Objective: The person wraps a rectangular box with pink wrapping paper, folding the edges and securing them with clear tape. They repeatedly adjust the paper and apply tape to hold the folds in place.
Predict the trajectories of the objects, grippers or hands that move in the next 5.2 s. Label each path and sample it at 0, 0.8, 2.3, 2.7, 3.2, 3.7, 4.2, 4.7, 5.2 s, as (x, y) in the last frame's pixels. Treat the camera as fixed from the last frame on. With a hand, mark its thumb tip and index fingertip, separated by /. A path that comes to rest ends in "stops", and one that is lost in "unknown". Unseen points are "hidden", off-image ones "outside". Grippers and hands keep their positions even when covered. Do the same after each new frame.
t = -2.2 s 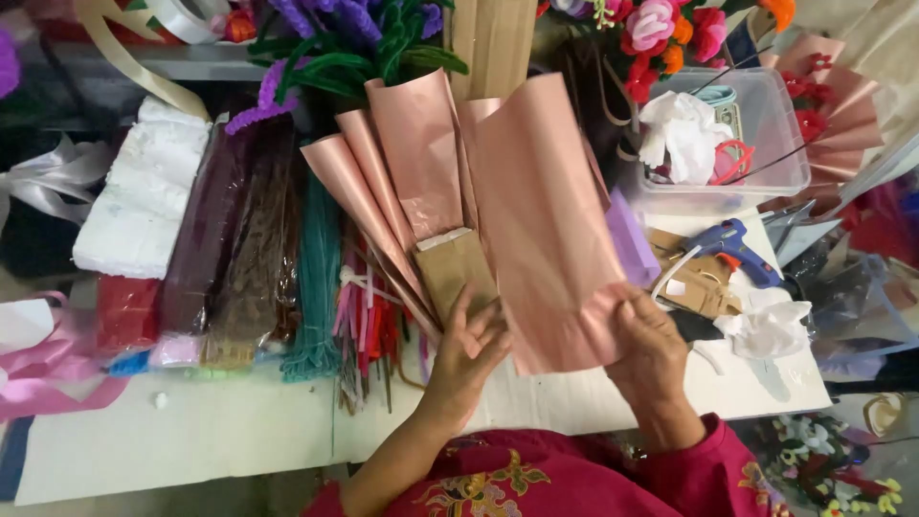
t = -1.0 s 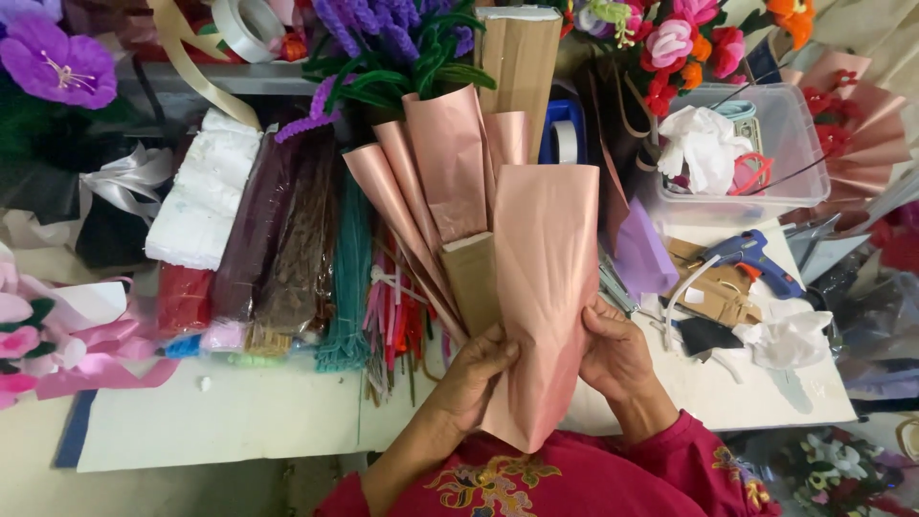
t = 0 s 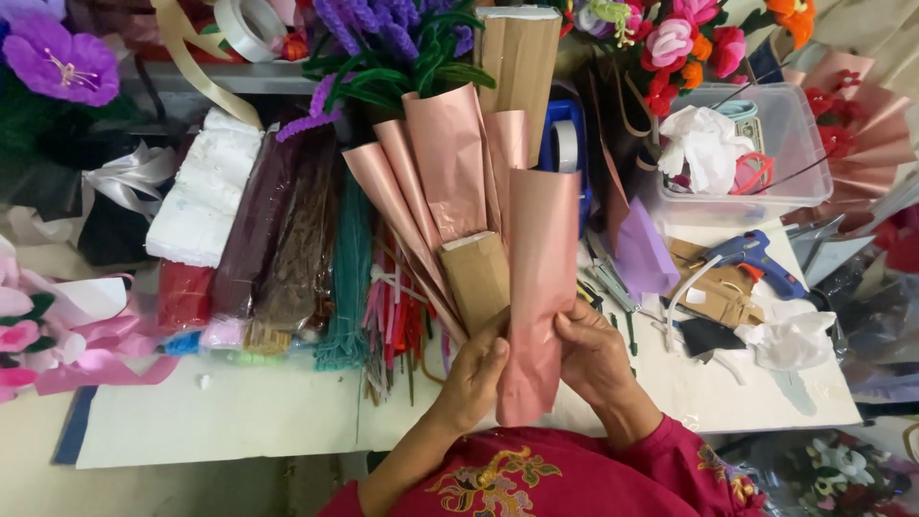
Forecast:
folded pink wrapping paper sheet: (540, 294) (508, 297) (478, 267) (480, 269) (487, 262) (512, 293) (498, 309) (505, 298) (492, 274)
left hand: (505, 342)/(533, 302) (526, 345)/(527, 352) (509, 297)/(531, 279) (512, 305)/(531, 325) (517, 306)/(508, 258) (496, 291)/(480, 247) (494, 282)/(482, 300) (514, 298)/(499, 317) (516, 274)/(503, 301)
right hand: (557, 320)/(546, 313) (519, 340)/(513, 334) (530, 324)/(528, 317) (523, 325)/(524, 317) (517, 360)/(500, 311) (533, 356)/(518, 337) (518, 370)/(515, 376) (526, 360)/(519, 356) (518, 339)/(512, 312)

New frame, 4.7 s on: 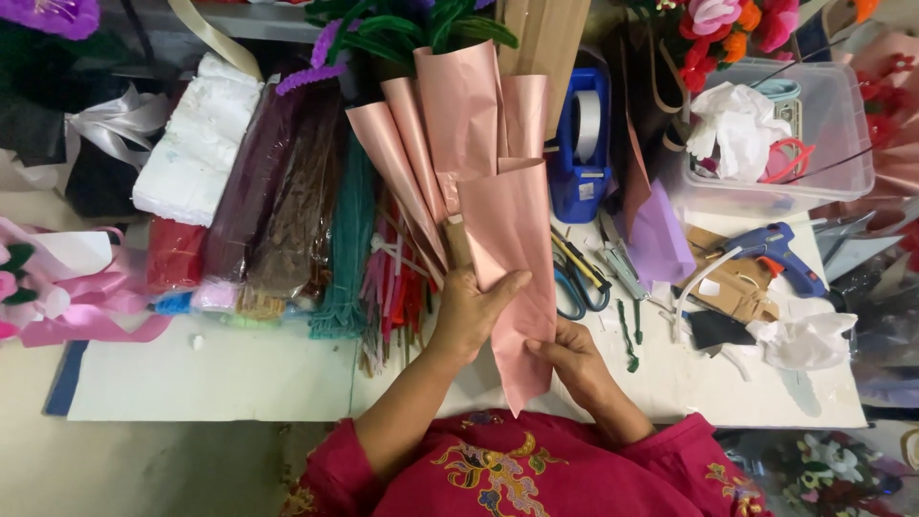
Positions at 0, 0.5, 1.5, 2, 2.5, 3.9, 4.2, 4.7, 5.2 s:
folded pink wrapping paper sheet: (514, 280) (504, 255) (578, 254) (572, 202) (550, 213) (503, 283) (507, 281) (560, 240) (588, 231)
folded pink wrapping paper sheet: hidden hidden hidden (374, 243) (461, 228) (454, 254) (460, 265) (453, 251) (352, 220)
left hand: (525, 281)/(507, 300) (530, 257)/(514, 285) (421, 259)/(382, 223) (408, 309)/(396, 279) (469, 290)/(462, 248) (474, 322)/(479, 284) (478, 325)/(483, 281) (464, 309)/(441, 253) (378, 281)/(327, 237)
right hand: (531, 344)/(524, 339) (526, 324)/(520, 295) (570, 315)/(566, 312) (567, 288)/(565, 285) (545, 273)/(545, 272) (511, 333)/(511, 346) (515, 331)/(514, 342) (550, 313)/(545, 308) (572, 296)/(567, 292)

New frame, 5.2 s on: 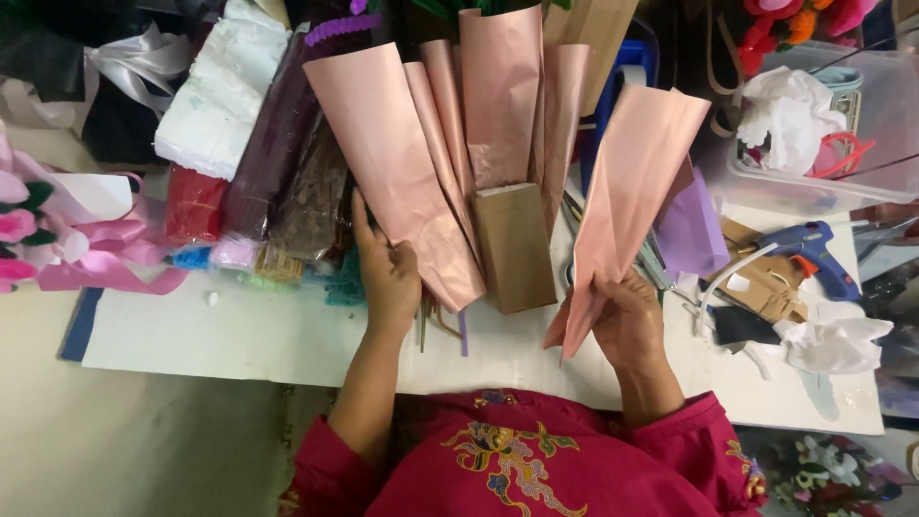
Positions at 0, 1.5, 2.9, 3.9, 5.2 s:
folded pink wrapping paper sheet: (625, 213) (589, 220) (489, 244) (501, 227) (526, 249)
folded pink wrapping paper sheet: (391, 180) (425, 187) stops
small metal stapler: (653, 266) (653, 266) (649, 249) (604, 287) (561, 311)
left hand: (404, 248)/(355, 197) (564, 324)/(545, 290) (521, 299)/(518, 290) (524, 284)/(519, 283) (552, 292)/(556, 287)
right hand: (601, 279)/(596, 274) (580, 279)/(581, 290) (650, 270)/(654, 251) (618, 303)/(593, 278) (560, 318)/(579, 325)

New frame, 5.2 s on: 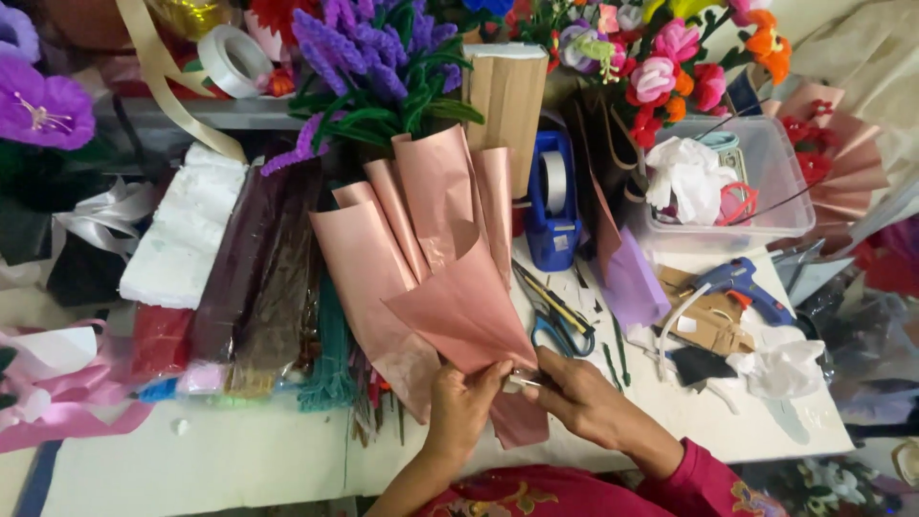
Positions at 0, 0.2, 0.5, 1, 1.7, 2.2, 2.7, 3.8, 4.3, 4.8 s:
folded pink wrapping paper sheet: (474, 333) (488, 331) (495, 340) (460, 327) (544, 284) (580, 268) stops
cardboard box with pink paper folds attached: (438, 208) (438, 208) (438, 208) (438, 208) (438, 208) (438, 208) (472, 305) (477, 324) (485, 325) (448, 335)
small metal stapler: (523, 381) (532, 381) (530, 386) (591, 322) hidden hidden hidden hidden hidden hidden
left hand: (510, 364)/(514, 358) (517, 379)/(512, 372) (521, 387)/(514, 375) (492, 356)/(498, 371) (488, 374)/(489, 349) (451, 358)/(425, 328) (473, 368)/(427, 319) (452, 349)/(450, 309) (457, 382)/(436, 313) (480, 380)/(455, 324)
right hand: (523, 388)/(542, 391) (530, 386)/(554, 392) (524, 389)/(551, 400) (582, 330)/(593, 315) (586, 316)/(578, 321) (507, 326)/(518, 293) (498, 324)/(492, 296) (518, 338)/(501, 300) (520, 340)/(507, 296) (501, 352)/(467, 336)

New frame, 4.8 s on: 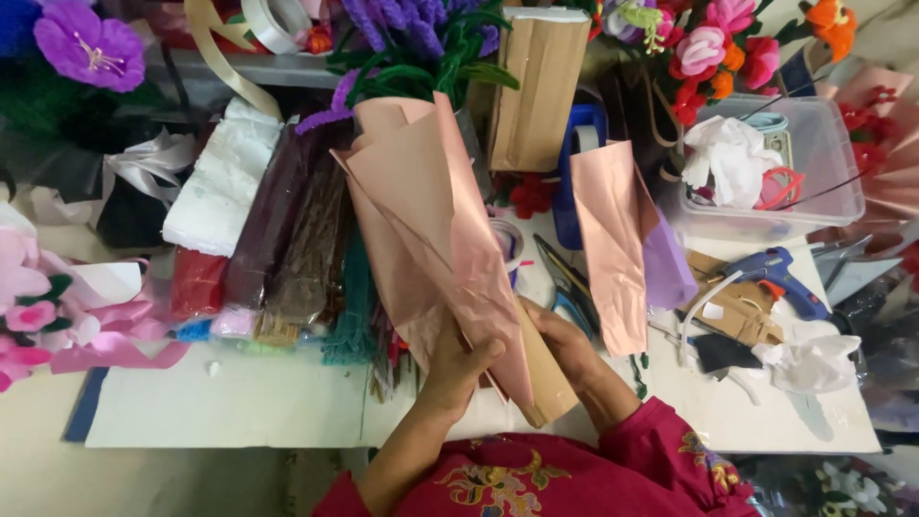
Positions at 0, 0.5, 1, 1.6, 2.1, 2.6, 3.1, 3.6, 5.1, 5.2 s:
folded pink wrapping paper sheet: (612, 244) (612, 244) (621, 207) (617, 207) (493, 254) (505, 233) stops
cardboard box with pink paper folds attached: (474, 294) (460, 286) (446, 278) (421, 268) (406, 276) (444, 273) (440, 274) (446, 274) stops
left hand: (503, 342)/(480, 289) (495, 332)/(428, 270) (477, 321)/(432, 276) (445, 317)/(401, 272) (431, 340)/(390, 289) (463, 335)/(431, 294) (463, 339)/(430, 295) (469, 342)/(437, 293) (479, 345)/(447, 293) (479, 343)/(447, 292)
right hand: (524, 320)/(490, 304) (518, 330)/(508, 294) (584, 261)/(614, 221) (634, 258)/(652, 219) (521, 298)/(529, 248) (634, 212)/(645, 184) (603, 167)/(608, 186) (611, 153)/(618, 191) (589, 206)/(594, 224) (589, 207)/(594, 226)

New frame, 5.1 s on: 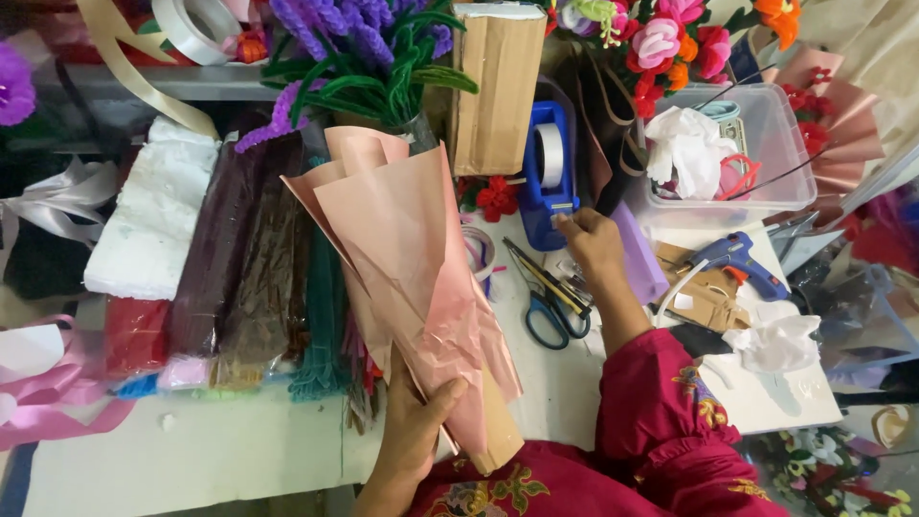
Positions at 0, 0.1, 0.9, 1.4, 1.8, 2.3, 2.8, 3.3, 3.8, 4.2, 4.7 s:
cardboard box with pink paper folds attached: (428, 323) (427, 320) (434, 322) (446, 347) (456, 344) (464, 352) (455, 350) (461, 341) (465, 345) (469, 344) (465, 336)
strip of clear tape: hidden hidden hidden hidden hidden (561, 209) (576, 236) (519, 383) (488, 352) (486, 356) (478, 372)
left hand: (461, 382)/(422, 324) (461, 380)/(422, 322) (460, 381)/(431, 323) (419, 385)/(457, 361) (434, 384)/(458, 345) (448, 389)/(463, 342) (440, 395)/(458, 350) (468, 388)/(456, 334) (479, 397)/(449, 328) (472, 385)/(443, 323) (482, 367)/(437, 322)
right hand: (559, 217)/(565, 234) (559, 217)/(565, 236) (561, 218)/(565, 229) (562, 217)/(571, 230) (559, 216)/(561, 227) (558, 216)/(565, 226) (574, 246)/(576, 254) (515, 392)/(552, 394) (498, 363)/(520, 365) (503, 359)/(514, 360) (500, 384)/(507, 375)

